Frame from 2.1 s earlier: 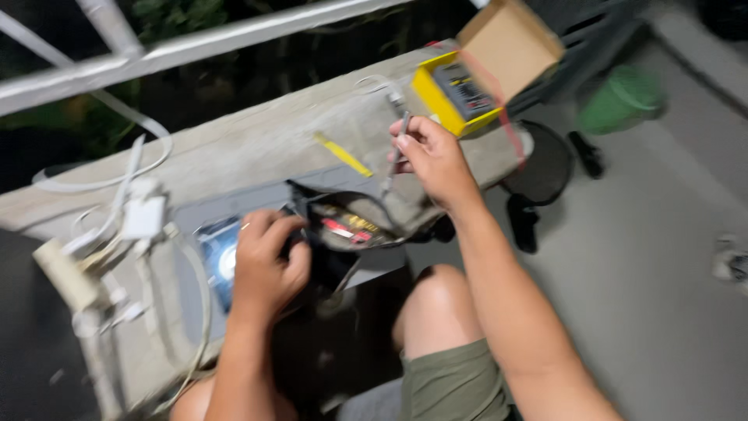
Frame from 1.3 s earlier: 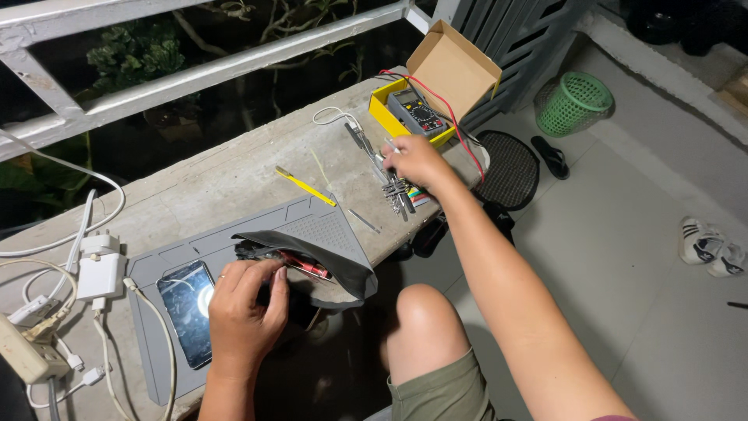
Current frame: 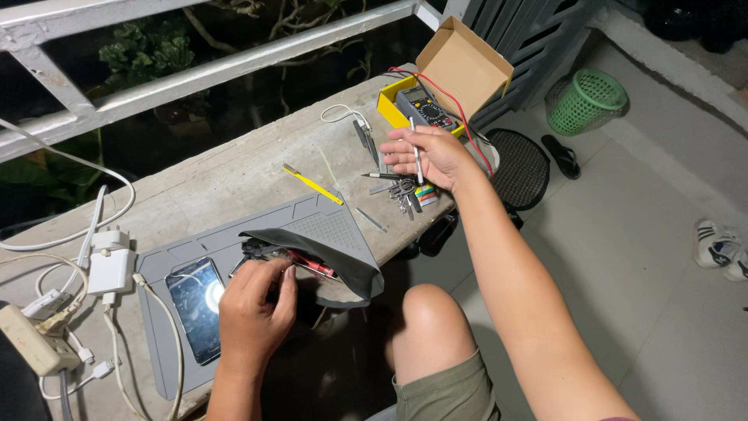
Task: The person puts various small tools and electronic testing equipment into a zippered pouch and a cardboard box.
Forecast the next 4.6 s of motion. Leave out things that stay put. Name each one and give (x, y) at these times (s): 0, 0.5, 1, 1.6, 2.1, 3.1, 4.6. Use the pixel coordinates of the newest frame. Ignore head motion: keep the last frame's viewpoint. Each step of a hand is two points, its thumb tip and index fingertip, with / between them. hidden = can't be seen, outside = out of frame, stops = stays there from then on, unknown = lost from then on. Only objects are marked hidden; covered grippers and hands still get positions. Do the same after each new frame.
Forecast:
black zippered pouch: (318, 265) (320, 265) (319, 265) (319, 265) (316, 265) (295, 274) (294, 294)
silver precision screwdriver: (416, 152) (420, 150) (416, 163) (410, 172) (393, 177) (329, 194) (291, 230)
left hand: (288, 269)/(291, 268) (287, 269)/(292, 267) (289, 269)/(292, 268) (287, 270)/(292, 270) (288, 271)/(291, 269) (272, 268)/(272, 257) (280, 277)/(280, 266)
right hand: (404, 135)/(389, 137) (413, 156)/(403, 156) (413, 169)/(404, 166) (406, 181)/(394, 175) (373, 167)/(380, 154) (339, 167)/(319, 170) (280, 232)/(263, 235)

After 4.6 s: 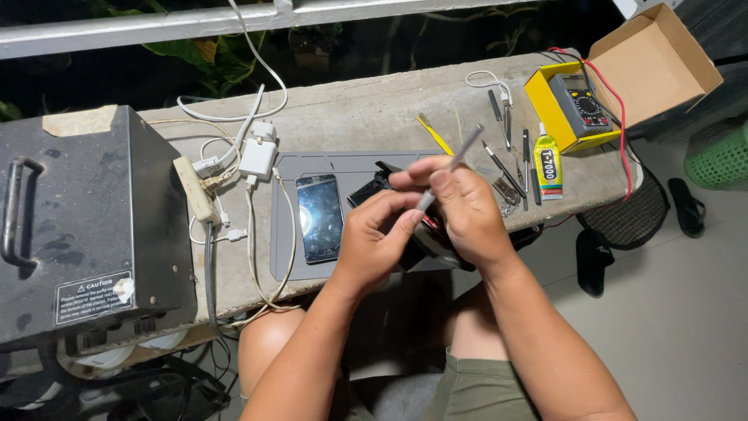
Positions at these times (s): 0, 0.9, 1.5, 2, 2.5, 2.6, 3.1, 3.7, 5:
black zippered pouch: (430, 232) (422, 220) (449, 216) (439, 214) (430, 216) (438, 221) (440, 220) (427, 217) (435, 224)
black-handled craft knife: (503, 171) (503, 171) (496, 158) (488, 145) (438, 211) (451, 219) hidden hidden hidden
bunch of small metal bits: (506, 192) (506, 192) (506, 192) (506, 192) (506, 192) (504, 192) (493, 193) (445, 206) (448, 227)
left hand: (422, 212)/(426, 201) (398, 190)/(404, 182) (405, 183)/(407, 176) (397, 192)/(414, 183) (396, 190)/(406, 179) (396, 190)/(406, 179) (393, 189)/(405, 177) (396, 189)/(406, 176) (391, 191)/(401, 182)
right hand: (441, 169)/(418, 168) (452, 202)/(451, 203) (491, 169)/(487, 155) (490, 160)/(488, 145) (453, 209)/(448, 206) (493, 178)/(486, 170) (491, 184)/(491, 189) (449, 203)/(438, 186) (498, 174)/(493, 172)

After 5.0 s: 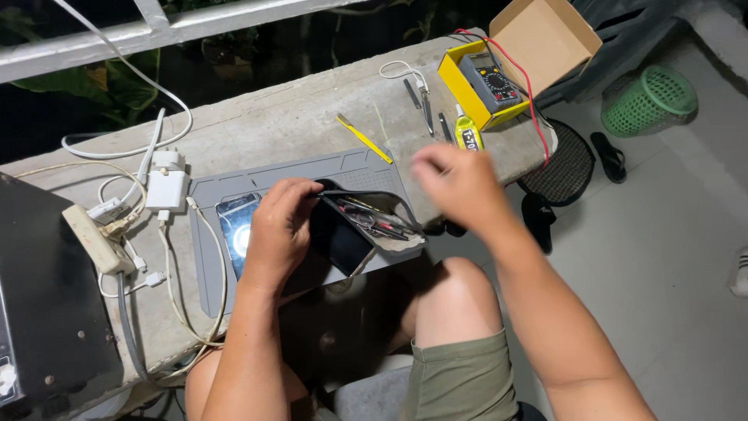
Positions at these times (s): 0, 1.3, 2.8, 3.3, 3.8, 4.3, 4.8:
black zippered pouch: (366, 225) (372, 222) (370, 218) (358, 221) (378, 216) stops
yellow-handled small brush: (365, 139) (365, 139) (354, 130) (363, 209) (393, 212) stops
flat dark gray pry tool: (411, 94) (411, 94) (411, 94) (411, 94) (411, 94) (396, 107) (402, 124)
right hand: (417, 163)/(412, 162) (458, 154)/(458, 151) (382, 144)/(372, 143) (398, 224)/(392, 222) (421, 143)/(405, 153) (423, 127)/(414, 122) (423, 138)/(421, 137)

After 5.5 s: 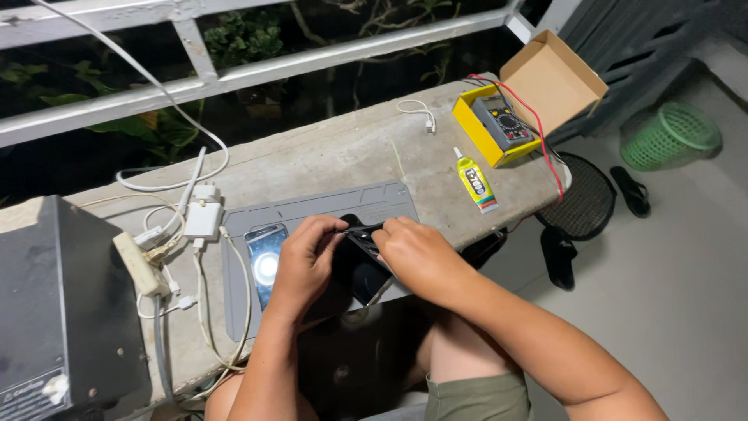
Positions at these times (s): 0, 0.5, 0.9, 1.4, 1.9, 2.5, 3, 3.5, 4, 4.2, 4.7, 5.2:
black zippered pouch: (362, 251) (390, 253) (392, 251) (366, 254) (388, 248) (360, 249) (337, 252) (364, 252) (346, 258) (343, 252) (373, 244) (379, 242)
yellow T-7000 glue tube: (477, 173) (472, 173) (479, 187) (374, 237) (408, 245) (363, 237) hidden hidden hidden hidden hidden hidden
left hand: (339, 232)/(346, 226) (340, 233)/(346, 228) (340, 232)/(346, 226) (338, 234)/(343, 229) (340, 233)/(344, 226) (336, 229)/(339, 222) (331, 230)/(333, 224) (326, 227)/(329, 223) (327, 228)/(329, 226) (326, 229)/(329, 227) (324, 225)/(325, 222) (324, 224)/(326, 219)
right hand: (382, 255)/(386, 249) (471, 191)/(475, 177) (480, 197)/(484, 169) (389, 247)/(376, 236) (474, 177)/(471, 164) (381, 242)/(375, 241) (343, 231)/(352, 233) (383, 226)/(395, 228) (354, 231)/(362, 234) (346, 230)/(355, 229) (427, 239)/(434, 238) (412, 267)/(403, 219)

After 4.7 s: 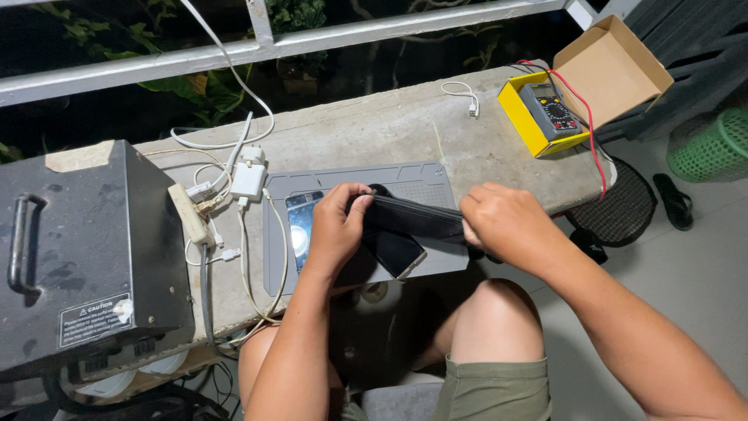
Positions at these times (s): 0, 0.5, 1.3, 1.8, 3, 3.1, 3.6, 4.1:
black zippered pouch: (415, 219) (423, 216) (422, 206) (431, 210) (423, 215) (423, 218) (412, 218) (434, 174)
left hand: (369, 195)/(370, 193) (369, 194)/(371, 190) (403, 209)/(357, 158) (398, 211)/(390, 181) (381, 206)/(381, 210) (381, 207)/(381, 211) (382, 204)/(387, 209) (374, 192)/(348, 162)
right hand: (469, 219)/(476, 219) (452, 244)/(448, 196) (455, 222)/(450, 203) (451, 171)/(446, 167) (391, 192)/(395, 194) (391, 185)/(398, 195) (413, 216)/(400, 204) (445, 174)/(446, 142)

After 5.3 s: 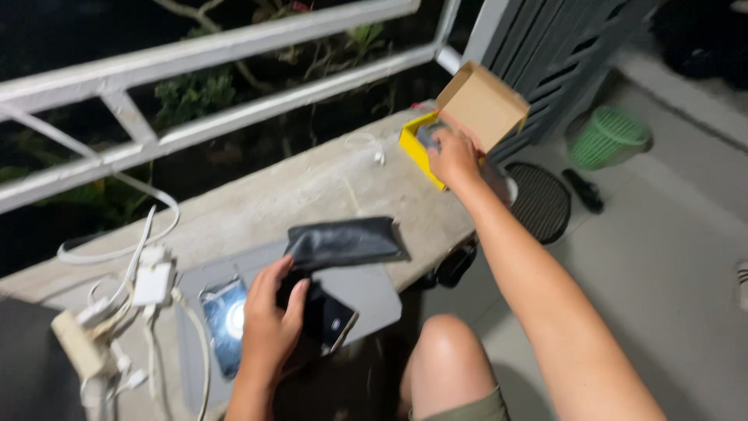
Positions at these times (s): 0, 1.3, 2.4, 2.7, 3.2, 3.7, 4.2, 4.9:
gray digital multimeter: (434, 138) (411, 169) (335, 253) (334, 260) stops
red and black test leads: (477, 144) (477, 144) (477, 144) (477, 144) (444, 116) (448, 117) (456, 70) (537, 311)
left hand: (302, 284)/(291, 259) (328, 288)/(324, 270) (334, 302)/(333, 282) (328, 311)/(327, 292) (349, 304)/(341, 294) (353, 303)/(344, 298) (350, 310)/(351, 295) (443, 380)/(452, 397)
right hand: (431, 149)/(433, 138) (412, 196)/(411, 160) (342, 293)/(341, 243) (419, 190)/(423, 178) (452, 142)/(455, 118) (458, 131)/(462, 126) (457, 85)/(450, 60) (552, 247)/(540, 235)

